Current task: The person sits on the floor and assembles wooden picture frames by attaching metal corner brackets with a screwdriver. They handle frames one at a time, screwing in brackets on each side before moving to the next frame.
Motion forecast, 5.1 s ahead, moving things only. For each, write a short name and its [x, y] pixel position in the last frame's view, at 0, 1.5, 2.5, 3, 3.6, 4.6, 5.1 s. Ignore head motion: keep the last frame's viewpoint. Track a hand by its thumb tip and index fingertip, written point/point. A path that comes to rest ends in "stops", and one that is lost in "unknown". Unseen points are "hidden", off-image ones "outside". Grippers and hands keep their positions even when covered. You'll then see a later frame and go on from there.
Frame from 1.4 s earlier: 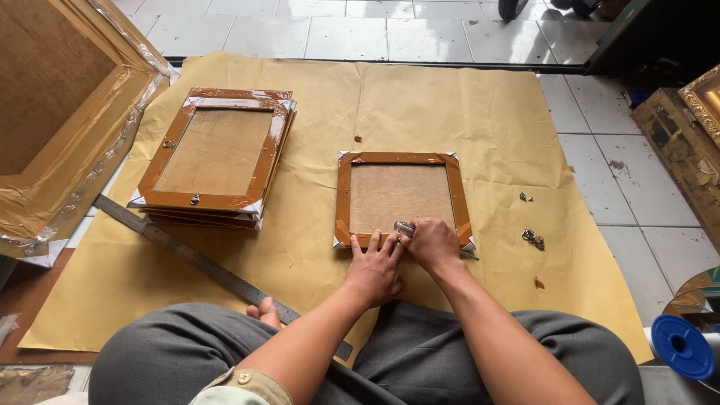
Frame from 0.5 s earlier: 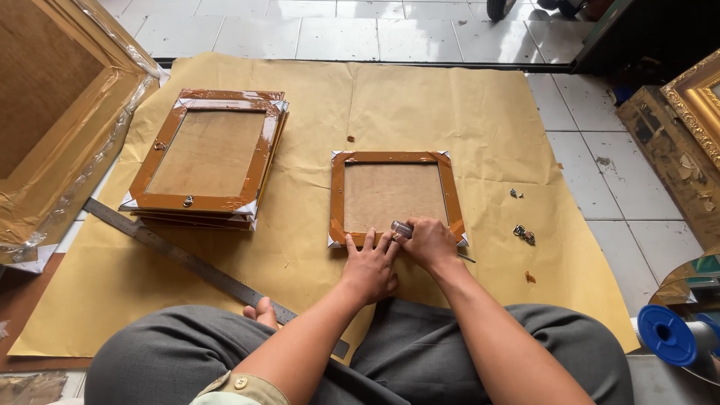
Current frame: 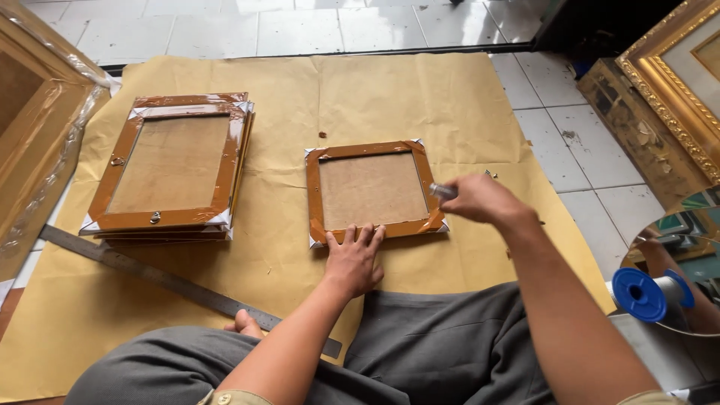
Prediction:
clear-handled screwdriver: [447, 192] [514, 168] [404, 223] [525, 170] [515, 196] [449, 211] [455, 218]
left hand: [376, 271]/[380, 232] [381, 236]/[385, 237] [381, 241]/[385, 223] [371, 222]/[372, 209] [362, 221]/[361, 208] [367, 231]/[364, 212] [366, 257]/[364, 231]
right hand: [441, 213]/[448, 211] [513, 164]/[513, 175] [396, 237]/[393, 231] [519, 179]/[514, 174] [517, 199]/[520, 200] [461, 209]/[467, 208] [442, 220]/[451, 213]

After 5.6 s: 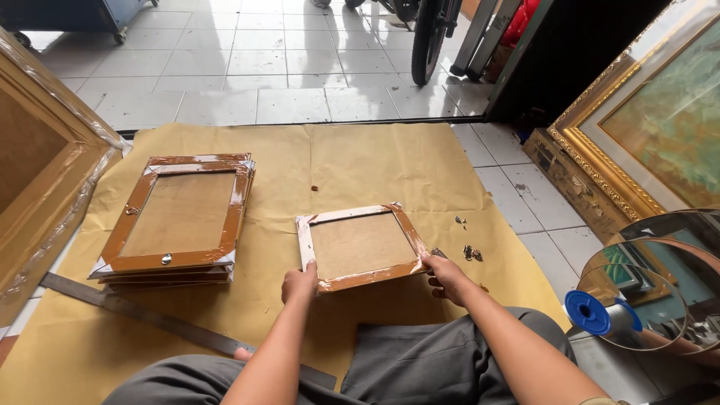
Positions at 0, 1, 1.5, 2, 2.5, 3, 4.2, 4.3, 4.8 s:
brown wooden picture frame: [361, 245] [652, 302] outside outside outside outside outside outside hidden
left hand: [316, 262]/[308, 273] [547, 321]/[536, 299] outside outside outside outside outside outside [604, 334]/[606, 309]
right hand: [423, 258]/[421, 260] outside outside outside outside outside outside outside [646, 349]/[631, 343]

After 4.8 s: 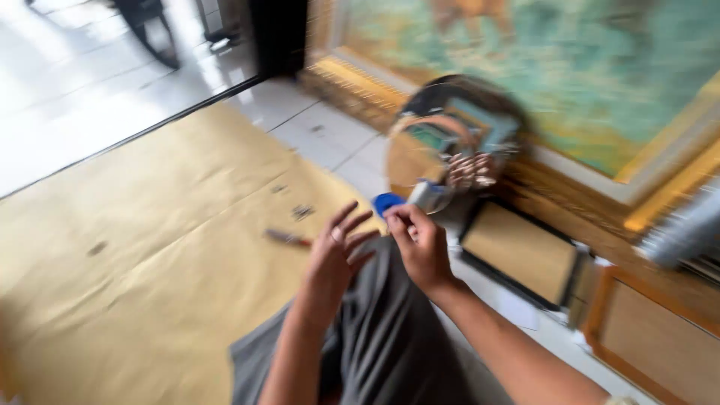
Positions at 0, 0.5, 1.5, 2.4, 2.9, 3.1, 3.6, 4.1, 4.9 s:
brown wooden picture frame: hidden outside outside outside outside outside [35, 263] [149, 244] [167, 257]
left hand: [340, 230]/[353, 204] [0, 396]/outside [29, 372]/[43, 359] outside outside outside outside [101, 323]/[95, 318] [153, 337]/[131, 335]
right hand: [392, 216]/[386, 217] [185, 262]/[184, 258] [205, 262]/[216, 273] outside/[11, 394] outside outside [114, 258]/[132, 281] [202, 243]/[218, 259] [212, 266]/[246, 275]

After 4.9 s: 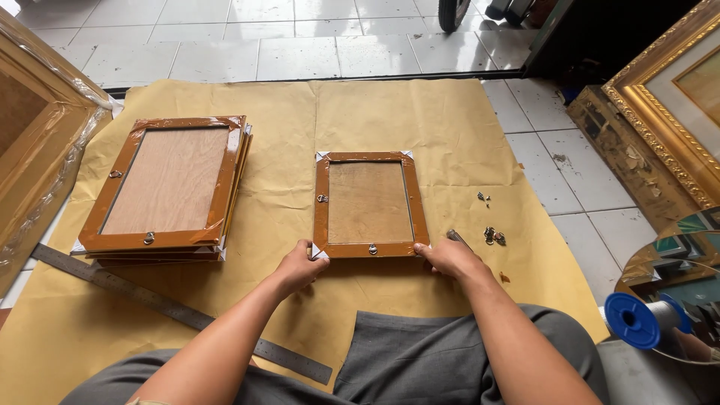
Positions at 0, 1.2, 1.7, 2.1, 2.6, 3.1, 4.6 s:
clear-handled screwdriver: [457, 239] [397, 212] [386, 213] [381, 217] [382, 218] [381, 229] [375, 231]
left hand: [329, 265]/[313, 247] [375, 282]/[369, 250] [375, 281]/[371, 250] [375, 282]/[371, 250] [374, 283]/[371, 250] [371, 286]/[376, 255] [370, 295]/[374, 260]
right hand: [412, 246]/[429, 271] [403, 199]/[415, 175] [382, 209]/[389, 183] [375, 216]/[381, 189] [373, 216]/[383, 192] [371, 199]/[411, 220] [368, 212]/[384, 216]

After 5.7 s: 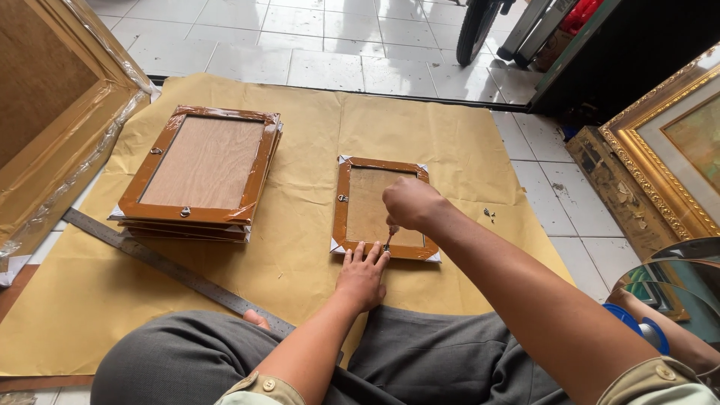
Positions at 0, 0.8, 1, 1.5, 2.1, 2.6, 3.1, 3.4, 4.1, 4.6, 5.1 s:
right hand: [390, 230]/[398, 219] [386, 230]/[393, 217] [393, 232]/[395, 222] [380, 190]/[410, 195] [390, 224]/[384, 224] [389, 227]/[398, 217] [388, 226]/[374, 218] [385, 222]/[399, 207] [382, 228]/[369, 216] [385, 228]/[396, 218] [381, 224]/[379, 231]

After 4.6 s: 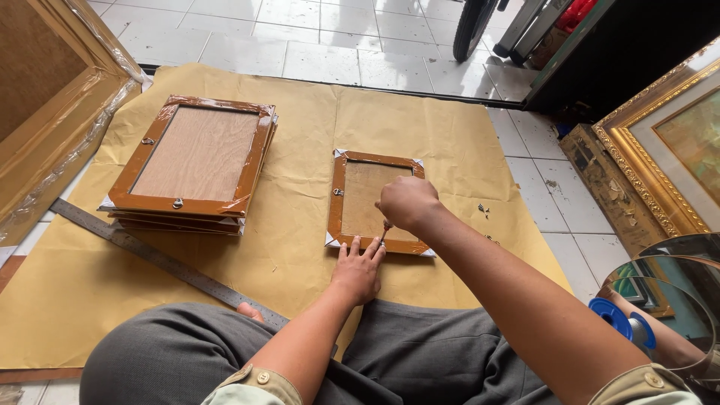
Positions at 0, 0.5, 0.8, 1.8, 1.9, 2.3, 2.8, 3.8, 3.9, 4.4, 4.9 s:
clear-handled screwdriver: [386, 226] [380, 228] [382, 230] [381, 236] [382, 235] hidden hidden [401, 212] [391, 215] [378, 220] [377, 223]
right hand: [382, 222]/[393, 212] [379, 218]/[377, 225] [362, 211]/[384, 193] [353, 205]/[371, 170] [365, 196]/[385, 204] [377, 220]/[372, 230] [374, 214]/[383, 217] [397, 226]/[403, 235] [391, 226]/[396, 235] [381, 232]/[387, 237] [382, 237]/[387, 238]

